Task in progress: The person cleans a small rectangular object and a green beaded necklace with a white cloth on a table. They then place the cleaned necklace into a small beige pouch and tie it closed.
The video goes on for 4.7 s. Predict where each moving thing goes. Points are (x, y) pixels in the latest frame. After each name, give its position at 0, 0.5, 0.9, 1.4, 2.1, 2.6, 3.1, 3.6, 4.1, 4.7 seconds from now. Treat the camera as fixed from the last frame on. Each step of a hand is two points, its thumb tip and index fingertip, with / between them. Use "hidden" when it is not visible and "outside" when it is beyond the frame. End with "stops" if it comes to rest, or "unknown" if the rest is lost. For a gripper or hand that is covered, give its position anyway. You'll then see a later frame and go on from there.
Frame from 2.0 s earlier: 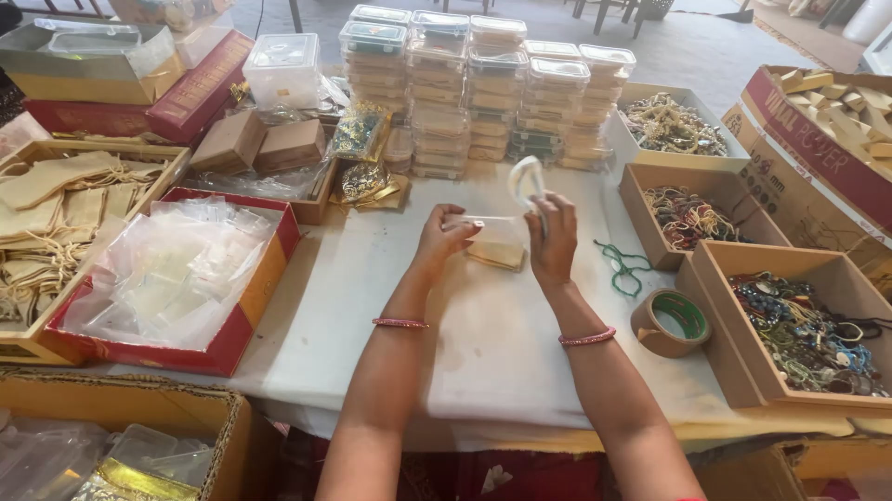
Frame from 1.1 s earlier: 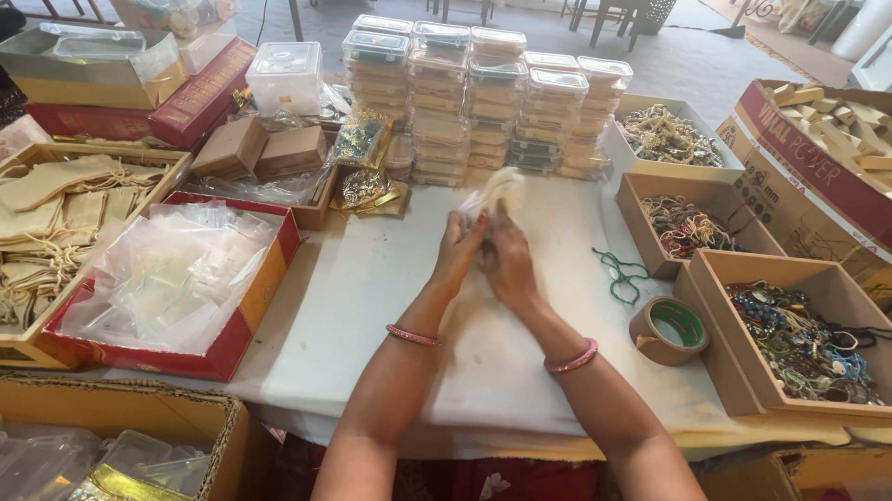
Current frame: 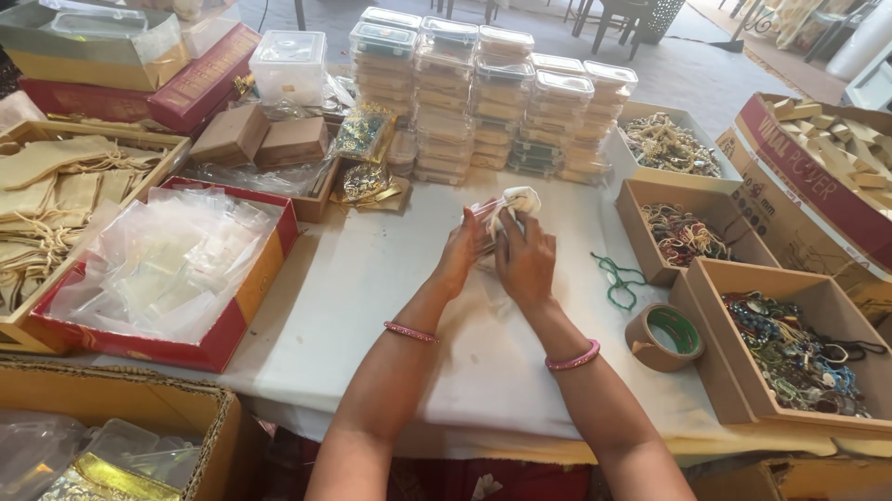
clear plastic box with red dot: (486, 218) (478, 221) (468, 221) (478, 224) stops
white cloth: (519, 205) (467, 222) (501, 211) (512, 209) (485, 225) (487, 222) (470, 229) (490, 242) (482, 228) (506, 223)
left hand: (464, 207)/(495, 200) (441, 198)/(483, 209) (430, 196)/(476, 205) (457, 201)/(489, 207) (458, 204)/(492, 212) (451, 204)/(486, 201) (444, 200)/(496, 215) (445, 201)/(491, 217) (454, 201)/(495, 211) (458, 204)/(489, 204)
right hand: (500, 236)/(503, 210) (479, 269)/(457, 251) (496, 253)/(486, 228) (497, 245)/(491, 215) (475, 258)/(476, 220) (482, 260)/(484, 221) (479, 267)/(462, 237) (505, 257)/(490, 251) (490, 251)/(481, 230) (509, 239)/(511, 218)

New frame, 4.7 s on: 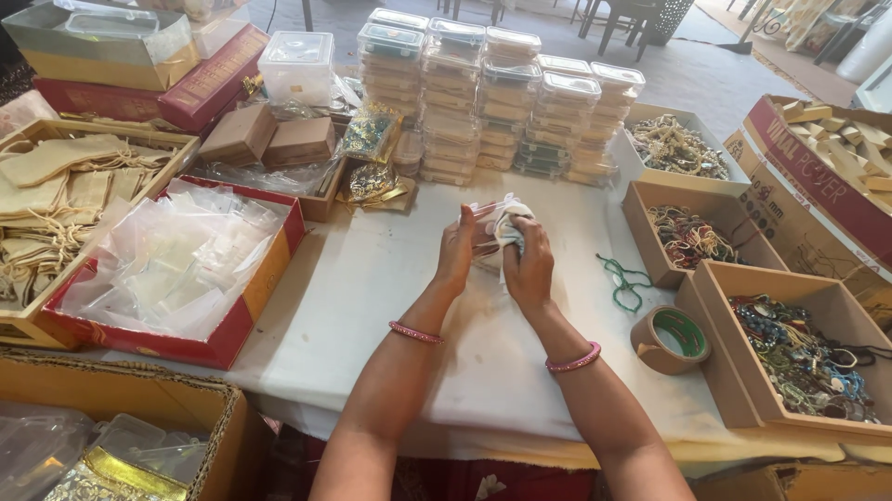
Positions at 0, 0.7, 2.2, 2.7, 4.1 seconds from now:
white cloth: (510, 224) (487, 245) (480, 232) (488, 231) (533, 225)
left hand: (463, 205)/(494, 205) (456, 208)/(482, 201) (459, 204)/(497, 215) (465, 205)/(496, 212) (445, 202)/(474, 203)
right hand: (513, 240)/(516, 218) (487, 257)/(491, 234) (481, 264)/(463, 235) (484, 261)/(478, 223) (528, 235)/(534, 213)

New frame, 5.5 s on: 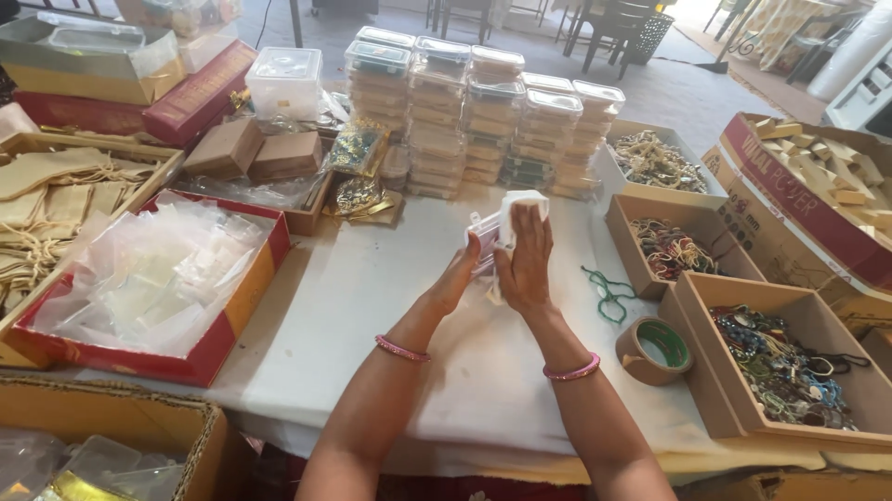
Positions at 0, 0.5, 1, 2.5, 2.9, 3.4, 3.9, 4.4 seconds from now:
clear plastic box with red dot: (486, 239) (494, 238) (493, 230) (501, 233) (429, 210) (488, 225) (470, 212) (448, 212)
white cloth: (521, 210) (528, 210) (520, 213) (546, 231) (471, 233) (517, 243) (487, 254) (471, 238)
left hand: (468, 232)/(501, 226) (468, 232)/(501, 222) (501, 245)/(501, 213) (498, 250)/(512, 222) (423, 211)/(448, 198) (491, 251)/(495, 213) (482, 245)/(452, 190) (457, 223)/(469, 201)
right hand: (498, 248)/(515, 207) (510, 251)/(515, 215) (503, 247)/(523, 212) (552, 229)/(560, 215) (461, 268)/(462, 234) (519, 234)/(518, 217) (467, 269)/(478, 247) (445, 285)/(468, 235)

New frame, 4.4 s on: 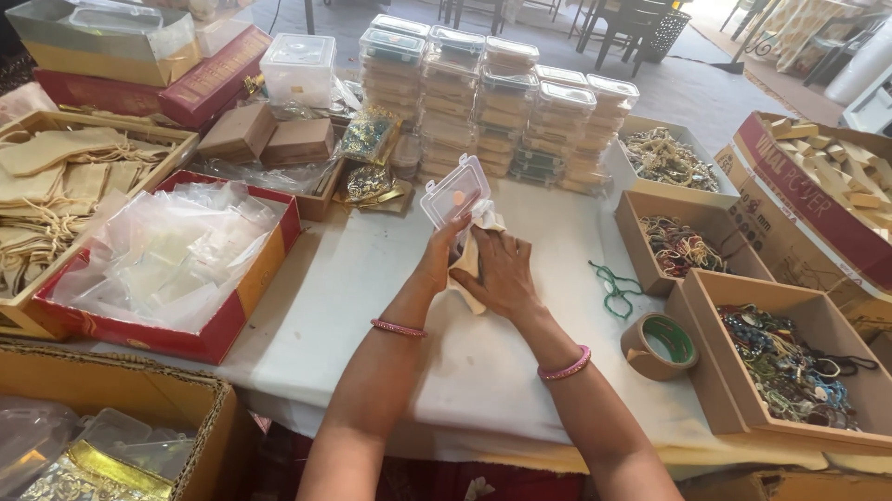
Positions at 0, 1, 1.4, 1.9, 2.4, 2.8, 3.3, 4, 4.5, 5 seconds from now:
clear plastic box with red dot: (457, 202) (503, 216) (470, 210) (433, 242) (463, 267) (463, 263) (463, 263) (463, 263) (466, 275) (465, 274)
white cloth: (479, 228) (492, 224) (559, 209) (588, 253) stops
small beige pouch: (506, 267) (506, 267) (506, 267) (494, 259) (482, 249) (456, 268) (458, 284) (462, 277) stops
left hand: (466, 214)/(479, 192) (461, 206)/(495, 196) (443, 202)/(459, 205) (399, 211)/(392, 199) (436, 224)/(420, 204) (446, 215)/(428, 197) (464, 280)/(454, 277) (435, 212)/(411, 202) (451, 277)/(450, 252) (450, 280)/(446, 261)
right hand: (453, 275)/(476, 227) (485, 266)/(474, 234) (557, 232)/(561, 212) (507, 280)/(501, 260) (511, 256)/(498, 239) (478, 273)/(470, 270) (484, 268)/(478, 268) (506, 238)/(506, 227) (491, 259)/(493, 265) (454, 289)/(467, 247)

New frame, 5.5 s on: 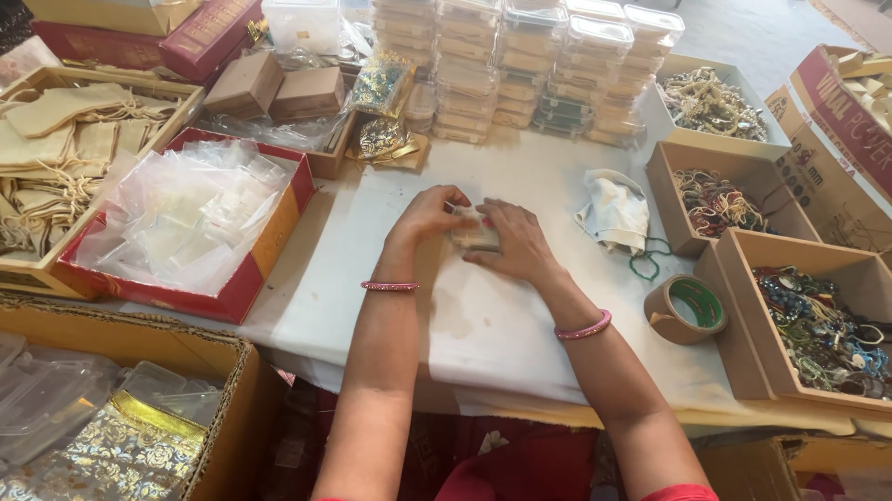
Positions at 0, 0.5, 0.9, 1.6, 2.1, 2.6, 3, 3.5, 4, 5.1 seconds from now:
clear plastic box with red dot: (475, 230) (520, 208) (501, 174) (447, 52) (468, 57) stops
small beige pouch: (474, 235) (520, 211) (503, 177) (449, 56) (467, 61) stops
gray cord necklace: hidden hidden hidden hidden hidden hidden hidden (728, 116) (539, 232) (530, 216)
left hand: (473, 224)/(464, 205) (463, 190)/(456, 197) (467, 196)/(458, 193) (470, 206)/(460, 194) (454, 210)/(447, 205) (457, 217)/(447, 206) (463, 219)/(452, 208) (469, 214)/(457, 202) (475, 218)/(467, 206) (492, 232)/(501, 233)
right hand: (468, 258)/(480, 205) (531, 232)/(537, 194) (513, 192)/(516, 172) (466, 63)/(461, 54) (572, 69)/(593, 27) (737, 190)/(744, 180) (702, 205)/(695, 201) (775, 61)/(766, 81) (635, 149)/(653, 140) (544, 219)/(549, 209)

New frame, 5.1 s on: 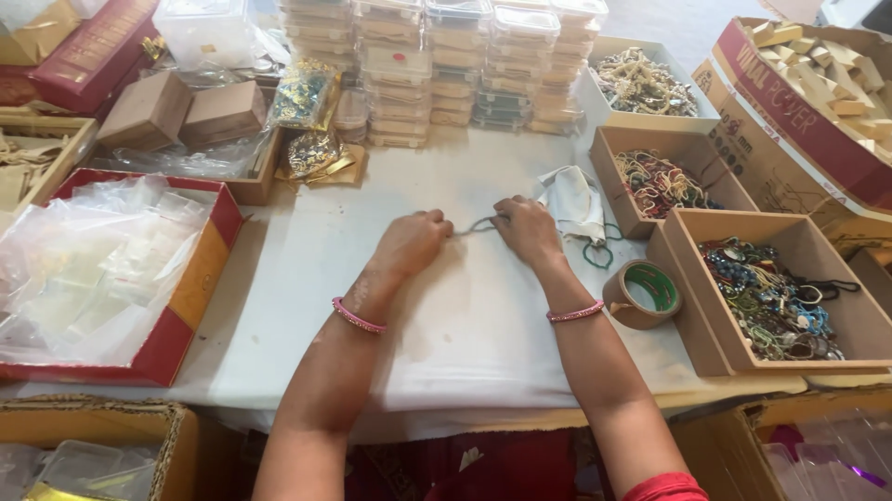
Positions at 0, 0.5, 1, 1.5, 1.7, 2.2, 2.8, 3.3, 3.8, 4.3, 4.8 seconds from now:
white cloth: (573, 203) (573, 203) (552, 189) (503, 187) stops
green beaded necklace: (601, 246) (601, 246) (543, 248) (463, 230) (460, 229) (453, 227) (439, 239) (435, 240) (447, 236) (441, 240) (451, 235)
gray cord necklace: (475, 225) (400, 219) (427, 223) (382, 242) stops
left hand: (442, 240)/(451, 240) (462, 235)/(473, 215) (441, 227)/(442, 229) (437, 199)/(446, 204) (450, 219)/(453, 212) (429, 209)/(434, 198) (433, 196)/(450, 195) (437, 222)/(430, 207) (435, 216)/(452, 199) (445, 217)/(441, 204) (398, 189)/(396, 204)
right hand: (493, 220)/(497, 210) (528, 198)/(519, 176) (535, 222)/(552, 203) (470, 206)/(473, 195) (463, 213)/(462, 201) (479, 198)/(481, 186) (445, 224)/(448, 196) (445, 224)/(444, 214) (452, 210)/(450, 219) (452, 216)/(453, 210) (487, 190)/(492, 189)

